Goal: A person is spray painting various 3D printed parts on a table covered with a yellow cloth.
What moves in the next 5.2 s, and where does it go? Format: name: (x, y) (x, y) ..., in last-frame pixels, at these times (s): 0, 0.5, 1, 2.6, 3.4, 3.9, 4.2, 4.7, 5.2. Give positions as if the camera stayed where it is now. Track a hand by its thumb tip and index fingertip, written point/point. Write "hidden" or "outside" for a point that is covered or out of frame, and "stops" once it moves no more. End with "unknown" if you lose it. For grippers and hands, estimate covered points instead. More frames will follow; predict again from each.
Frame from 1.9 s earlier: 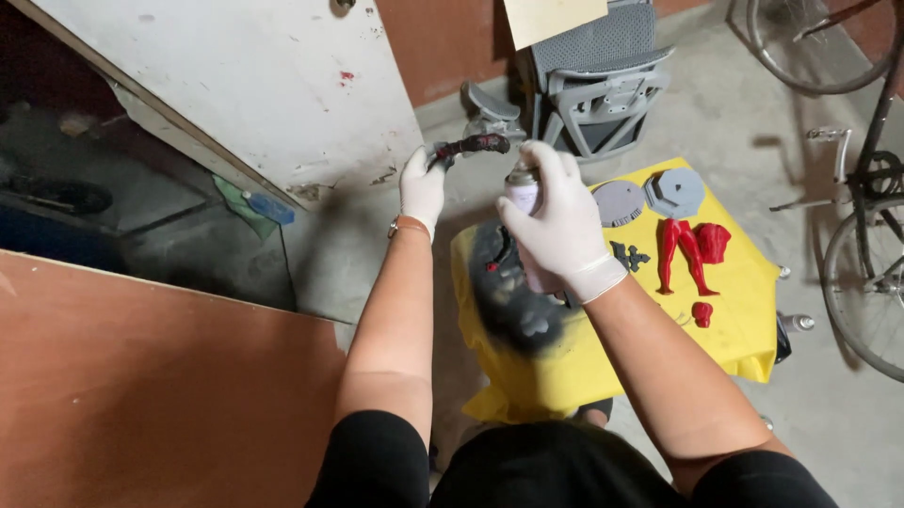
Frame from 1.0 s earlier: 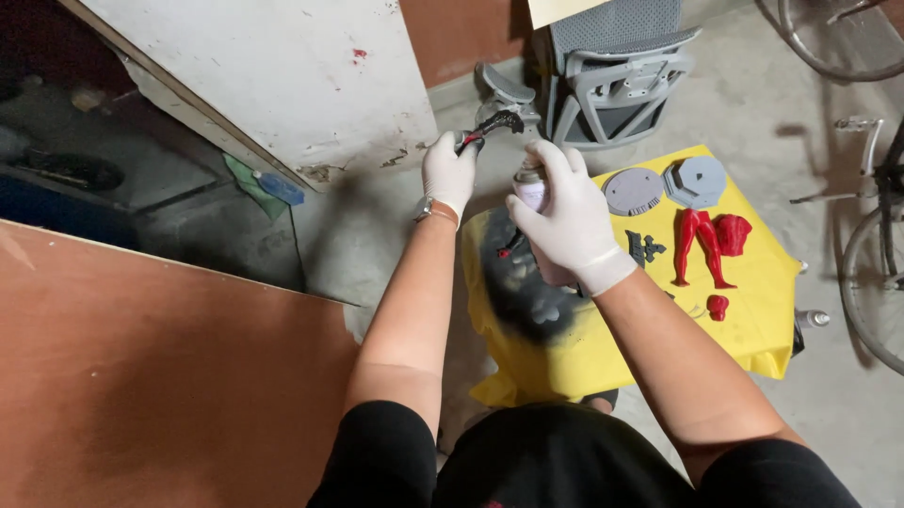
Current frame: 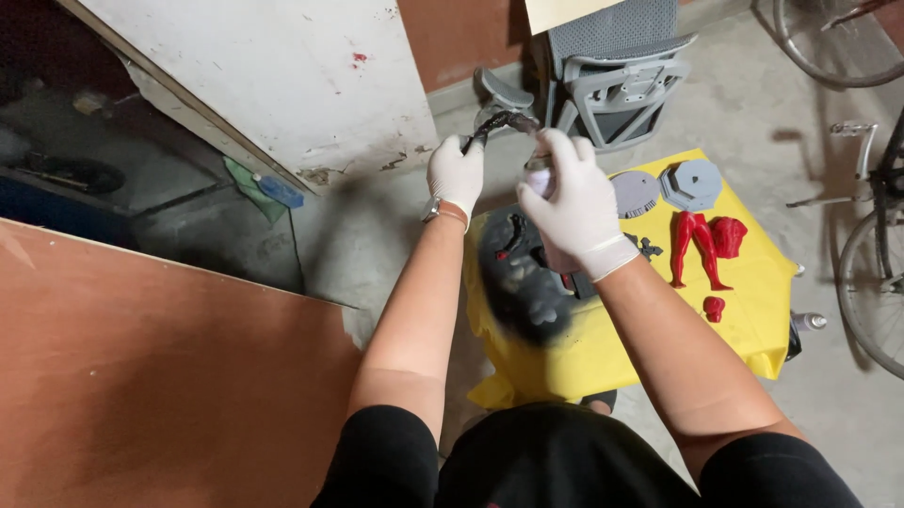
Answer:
white spray paint can: (547, 209) (566, 207) (573, 208) (563, 192) (547, 223) (546, 227) (548, 228) (576, 240) (573, 233)
left hand: (482, 137)/(475, 145) (479, 134)/(471, 145) (466, 141)/(468, 154) (481, 155)/(478, 158) (488, 157)/(499, 167) (494, 152)/(503, 161) (499, 155)/(505, 165) (498, 147)/(494, 147) (498, 152)/(494, 151)
right hand: (524, 189)/(540, 140) (538, 184)/(559, 131) (546, 181)/(577, 120) (542, 167)/(571, 104) (522, 208)/(543, 149) (521, 214)/(538, 159) (522, 210)/(546, 147) (546, 219)/(577, 162) (546, 209)/(580, 153)

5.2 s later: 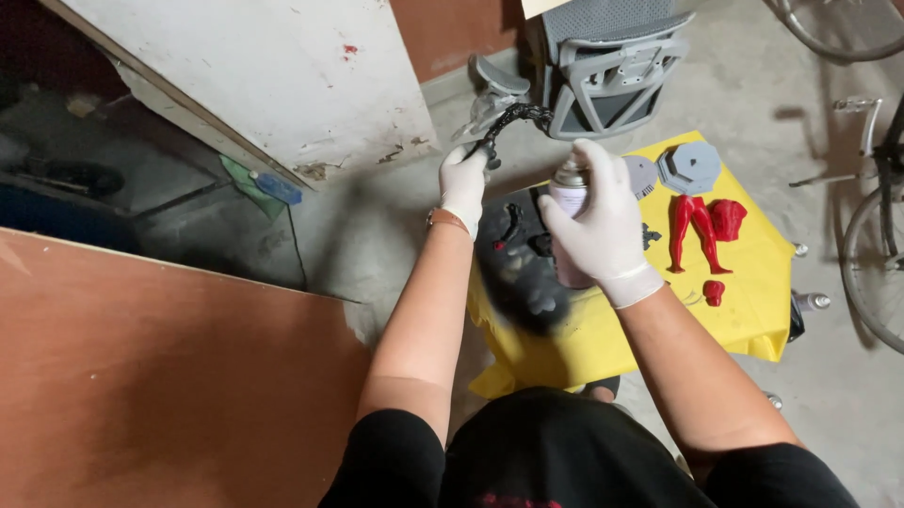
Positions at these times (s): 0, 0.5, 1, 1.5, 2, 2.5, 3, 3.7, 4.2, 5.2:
white spray paint can: (571, 226) (591, 223) (582, 235) (587, 245) (630, 216) (573, 284) (610, 271) (659, 390) (763, 383) (760, 324)
black and red figurine arm: (508, 116) (513, 115) (499, 130) (520, 121) (525, 112) (517, 113) (522, 132) (496, 186) (491, 221) (601, 184)
left hand: (495, 143)/(491, 143) (492, 144)/(491, 142) (487, 143)/(481, 133) (484, 140)/(485, 131) (500, 138)/(494, 144) (490, 142)/(485, 146) (504, 163)/(502, 171) (481, 202)/(475, 196) (502, 250)/(499, 249) (600, 214)/(616, 213)
right hand: (543, 202)/(576, 143) (566, 196)/(605, 136) (561, 201)/(596, 143) (553, 221)/(584, 156) (599, 187)/(649, 116) (543, 267)/(566, 201) (581, 248)/(620, 186) (639, 364)/(670, 311) (747, 354)/(773, 305) (719, 309)/(746, 242)

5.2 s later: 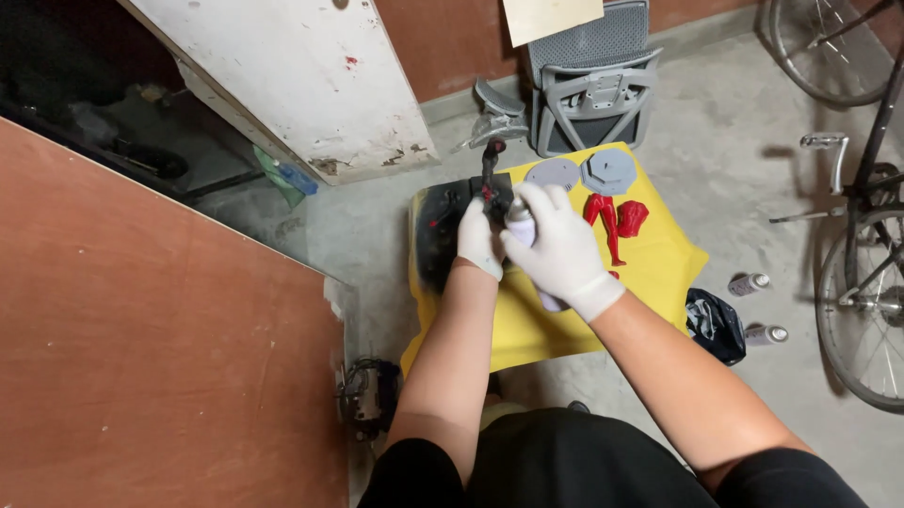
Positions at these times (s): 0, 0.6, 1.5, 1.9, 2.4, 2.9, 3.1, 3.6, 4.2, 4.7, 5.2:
white spray paint can: (534, 257) (502, 233) (531, 223) (545, 219) (602, 283) (737, 421) (747, 437) (756, 456) (758, 463) (722, 471) (717, 475)
black and red figurine arm: (489, 167) (484, 149) (495, 150) (502, 163) (501, 182) (481, 230) (495, 229) (433, 267) (449, 270) (453, 259) (455, 259)
left hand: (488, 192)/(502, 193) (481, 176)/(495, 181) (487, 172)/(498, 182) (492, 181)/(508, 183) (487, 196)/(490, 203) (450, 245)/(458, 227) (456, 246)/(459, 228) (423, 291)/(427, 284) (430, 284)/(432, 284) (434, 270)/(432, 268) (437, 273)/(431, 266)
right hand: (505, 243)/(518, 187) (472, 217)/(485, 160) (505, 206)/(527, 149) (519, 200)/(547, 140) (580, 264)/(611, 206) (725, 384)/(767, 360) (732, 401)/(770, 379) (734, 429)/(770, 411) (739, 440)/(782, 428) (704, 441)/(748, 432) (700, 442)/(745, 431)

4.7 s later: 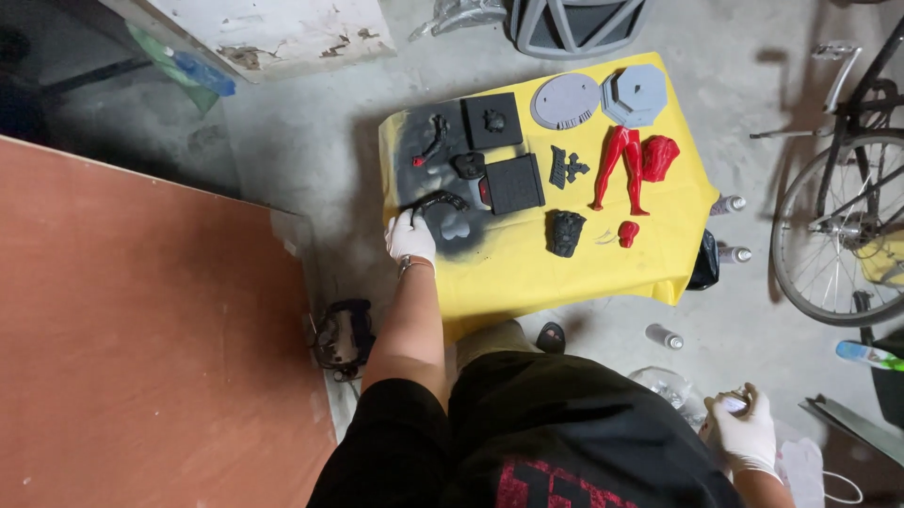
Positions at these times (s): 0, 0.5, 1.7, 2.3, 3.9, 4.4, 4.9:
white spray paint can: (723, 423) (717, 425) (707, 406) (741, 447) hidden hidden (788, 306)
left hand: (417, 212)/(413, 208) (419, 214)/(411, 205) (429, 389)/(425, 390) (489, 340)/(485, 343) (455, 379)/(446, 379) (452, 372)/(441, 373) (448, 385)/(437, 383)
right hand: (712, 399)/(748, 384) (706, 398)/(744, 382) (699, 376)/(720, 352) (738, 416)/(764, 397) unknown

